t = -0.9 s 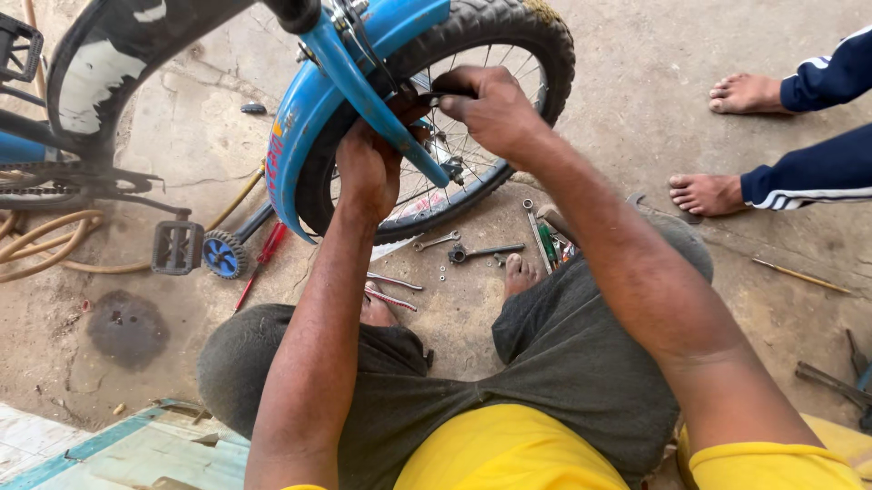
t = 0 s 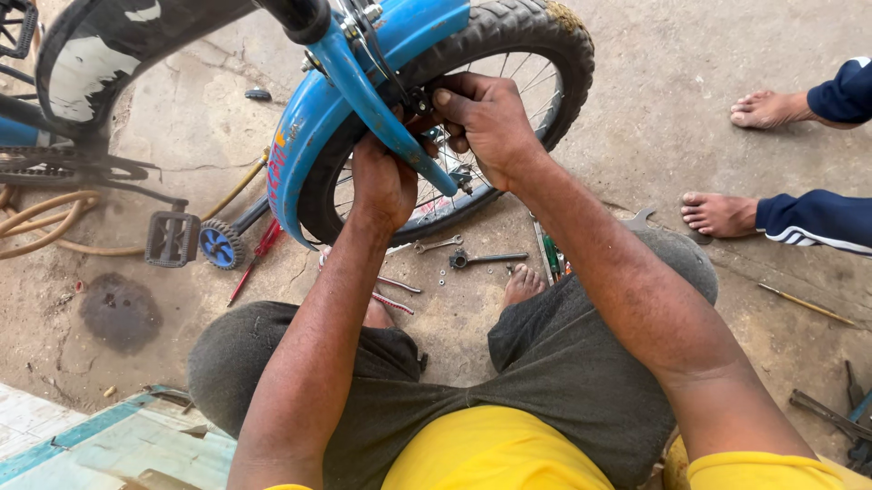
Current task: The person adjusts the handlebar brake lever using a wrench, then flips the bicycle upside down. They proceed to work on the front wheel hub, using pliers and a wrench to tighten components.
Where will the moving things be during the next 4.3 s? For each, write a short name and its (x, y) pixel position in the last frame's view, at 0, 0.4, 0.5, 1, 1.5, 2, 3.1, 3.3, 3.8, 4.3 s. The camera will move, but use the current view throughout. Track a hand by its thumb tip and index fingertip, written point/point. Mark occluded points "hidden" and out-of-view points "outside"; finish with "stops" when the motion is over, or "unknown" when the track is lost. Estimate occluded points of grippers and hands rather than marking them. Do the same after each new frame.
left hand: (392, 109)/(410, 103) (389, 112)/(406, 108) (388, 112)/(405, 109) (393, 112)/(407, 113) (395, 116)/(410, 114) (398, 116)/(411, 113) (404, 110)/(418, 117) (403, 114)/(421, 120) stops
right hand: (435, 92)/(430, 100) (439, 87)/(433, 92) (440, 88)/(435, 88) (425, 116)/(428, 99) (434, 117)/(431, 106) (439, 114)/(440, 110) (464, 132)/(458, 123) (449, 124)/(446, 116) (440, 112)/(446, 105) (440, 125)/(429, 114)

